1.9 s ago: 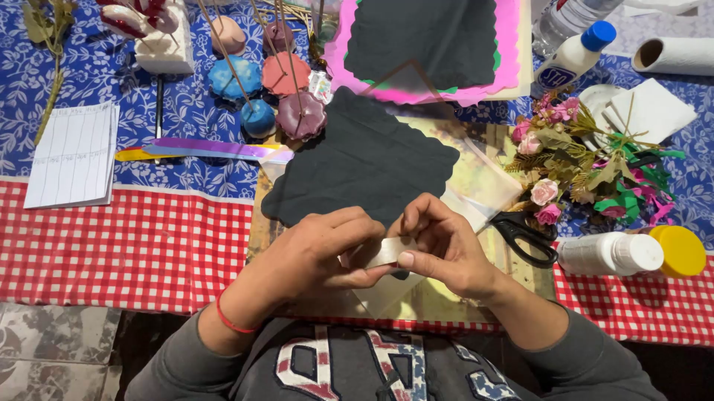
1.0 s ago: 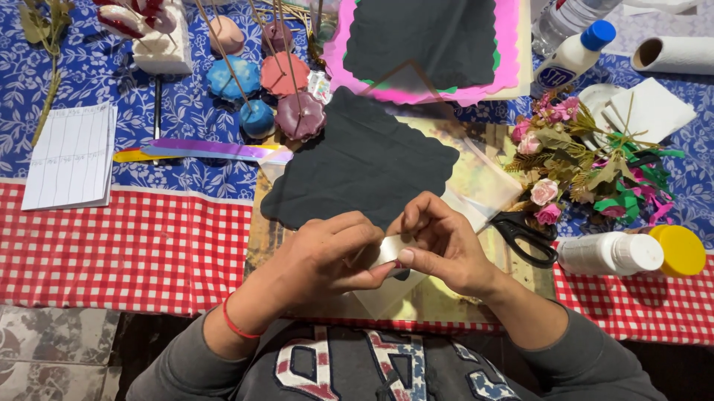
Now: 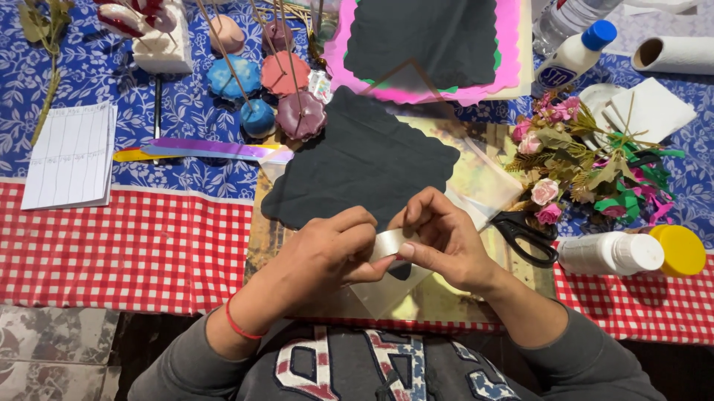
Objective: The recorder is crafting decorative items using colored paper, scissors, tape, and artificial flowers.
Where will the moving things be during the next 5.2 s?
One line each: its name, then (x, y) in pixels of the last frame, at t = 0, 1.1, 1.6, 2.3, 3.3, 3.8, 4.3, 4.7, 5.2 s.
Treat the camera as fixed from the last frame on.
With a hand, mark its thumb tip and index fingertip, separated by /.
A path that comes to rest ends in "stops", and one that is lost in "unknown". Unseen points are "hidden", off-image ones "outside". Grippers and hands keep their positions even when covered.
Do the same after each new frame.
roll of clear tape: (387, 244) (388, 250) (387, 264) (387, 267) (397, 262) (377, 244) (411, 183) (326, 303) (270, 326)
left hand: (388, 268)/(363, 253) (355, 262)/(380, 243) (366, 261)/(365, 252) (364, 248)/(372, 240) (358, 231)/(352, 222) (340, 214)/(330, 207) (280, 226)/(267, 227) (154, 185)/(139, 196) (280, 197)/(266, 189)
right hand: (403, 250)/(412, 221) (402, 253)/(408, 222) (403, 250)/(405, 221) (408, 251)/(406, 222) (412, 230)/(401, 240) (392, 289)/(399, 258) (399, 229)/(421, 214) (344, 337)/(347, 320) (268, 358)/(282, 349)

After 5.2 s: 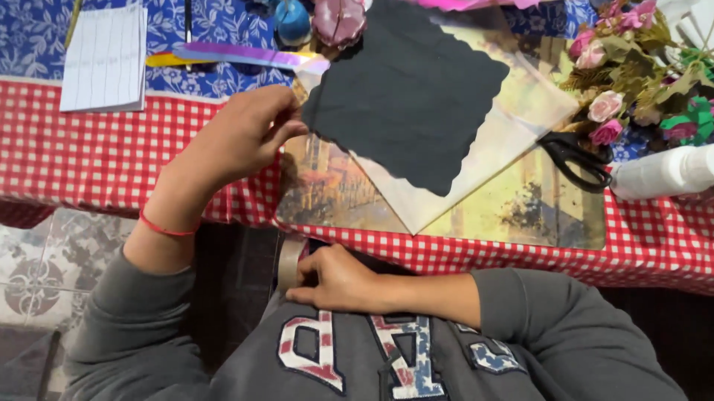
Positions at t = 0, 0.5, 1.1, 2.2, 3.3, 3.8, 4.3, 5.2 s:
roll of clear tape: (292, 265) (319, 243) hidden hidden hidden hidden hidden hidden
black-handled scissors: (563, 154) (563, 154) (563, 154) (634, 226) (369, 211) (441, 214) (542, 200) (543, 209)
small piece of clear tape: hidden hidden hidden hidden (306, 181) (328, 157) (450, 164) (522, 135)
left hand: (303, 127)/(287, 116) (314, 140)/(303, 126) (321, 151)/(311, 138) (311, 158)/(308, 145) (310, 158)/(302, 146) (324, 131)/(312, 122) (458, 153)/(442, 142) (478, 148)/(481, 76)
right hand: (290, 295)/(304, 288) (324, 271)/(330, 248) (427, 226)/(432, 186) (647, 266)/(653, 223) (359, 245)/(383, 208) (465, 238)/(452, 194) (585, 230)/(572, 185) (521, 133)/(522, 129)

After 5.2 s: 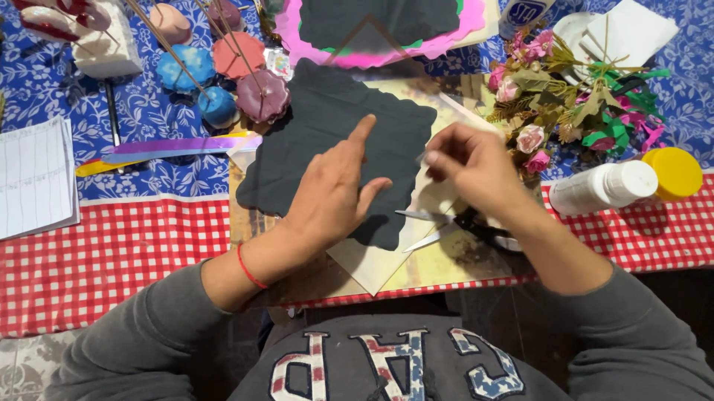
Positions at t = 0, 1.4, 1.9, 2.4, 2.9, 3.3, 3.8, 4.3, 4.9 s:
purple flower candle on a stick: (262, 96) (262, 96) (262, 96) (219, 56) (38, 113) (75, 91) (57, 84) stops
bunch of colored ribbons: (170, 148) (170, 148) (170, 148) (170, 148) (170, 148) (170, 148) (131, 137) (70, 149) (40, 182)
small piece of clear tape: (427, 163) (418, 144) hidden hidden hidden hidden hidden hidden hidden
left hand: (386, 184)/(369, 124) (392, 222)/(389, 158) (276, 95)/(235, 75) outside outside (19, 29)/(21, 40) (164, 148)/(157, 113) (66, 177)/(62, 169) (86, 202)/(5, 153)
right hand: (426, 161)/(426, 158) (416, 138)/(424, 139) (419, 131)/(433, 112) (421, 130)/(436, 109) (420, 132)/(435, 110) (421, 133)/(436, 112) (422, 135)/(437, 112) (422, 136)/(438, 114) (421, 142)/(433, 118)

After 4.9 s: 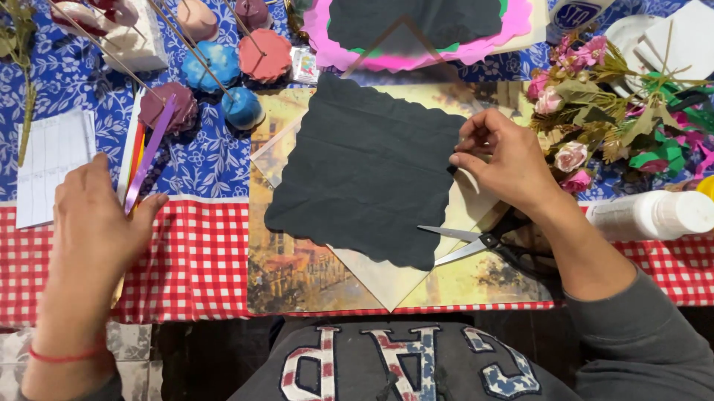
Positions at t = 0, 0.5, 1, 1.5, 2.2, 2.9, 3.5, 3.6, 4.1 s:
black scalloped paper sheet: (366, 172) (362, 159) (351, 142) (347, 137) stops
bunch of colored ribbons: (134, 184) (119, 201) stops
small piece of clear tape: hidden hidden (454, 149) (459, 147) (464, 148) (433, 184) (426, 175) (428, 172) (411, 194)
left hand: (162, 200)/(103, 158) (408, 211)/(396, 150) (391, 193)/(382, 133) (396, 199)/(400, 146) (397, 205)/(403, 153) (398, 209)/(405, 154) (407, 198)/(408, 146) (408, 196)/(408, 144) (418, 195)/(401, 183)
right hand: (452, 159)/(465, 138) (452, 153)/(463, 135) (457, 152)/(466, 133) (465, 146)/(468, 131) (471, 144)/(467, 132) (438, 186)/(436, 167) (429, 173)/(439, 166) (432, 173)/(435, 166) (421, 195)/(418, 183)

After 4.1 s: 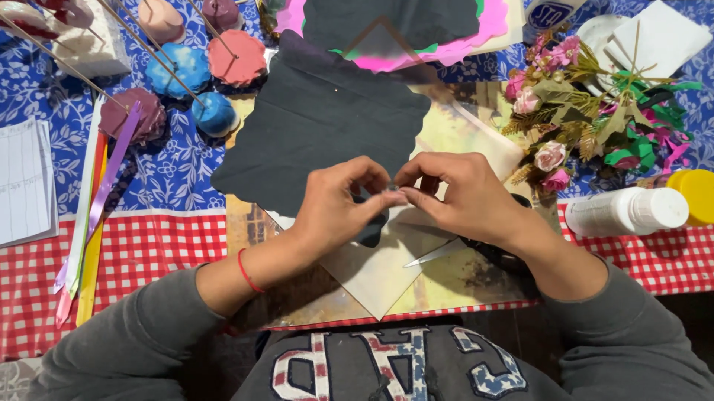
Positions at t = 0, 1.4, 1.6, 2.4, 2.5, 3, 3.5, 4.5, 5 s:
left hand: (401, 195)/(385, 184) (384, 210)/(387, 159) (385, 223)/(391, 159) (389, 227)/(386, 154) stops
right hand: (404, 195)/(400, 183) (401, 189)/(413, 189) (404, 196)/(412, 193) (408, 185)/(417, 184) (408, 185)/(417, 183) (397, 196)/(412, 194) (390, 200)/(414, 196) (431, 179)/(445, 175) (421, 199)/(383, 191)

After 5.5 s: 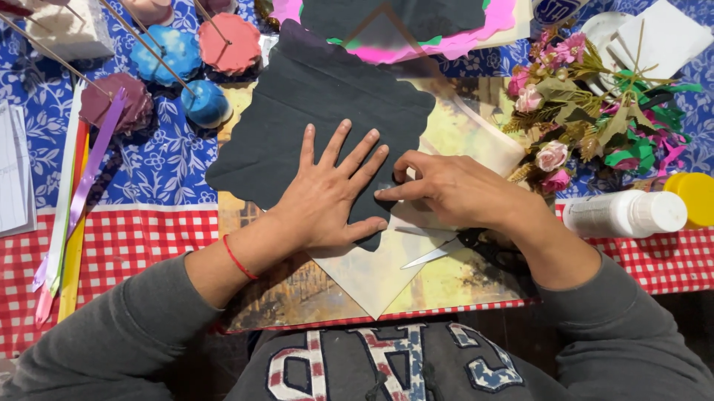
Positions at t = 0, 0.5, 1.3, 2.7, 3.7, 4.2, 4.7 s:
pink scalloped paper sheet: hidden hidden hidden (436, 10) outside outside (452, 26)
left hand: (381, 226)/(382, 147) (383, 226)/(382, 147) (397, 236)/(394, 142) (396, 198)/(386, 154) (396, 201)/(384, 160) (397, 202)/(383, 162) (392, 197)/(385, 160)
right hand: (408, 212)/(381, 198) (453, 188)/(412, 192) (445, 170)/(414, 158) outside outside outside unknown

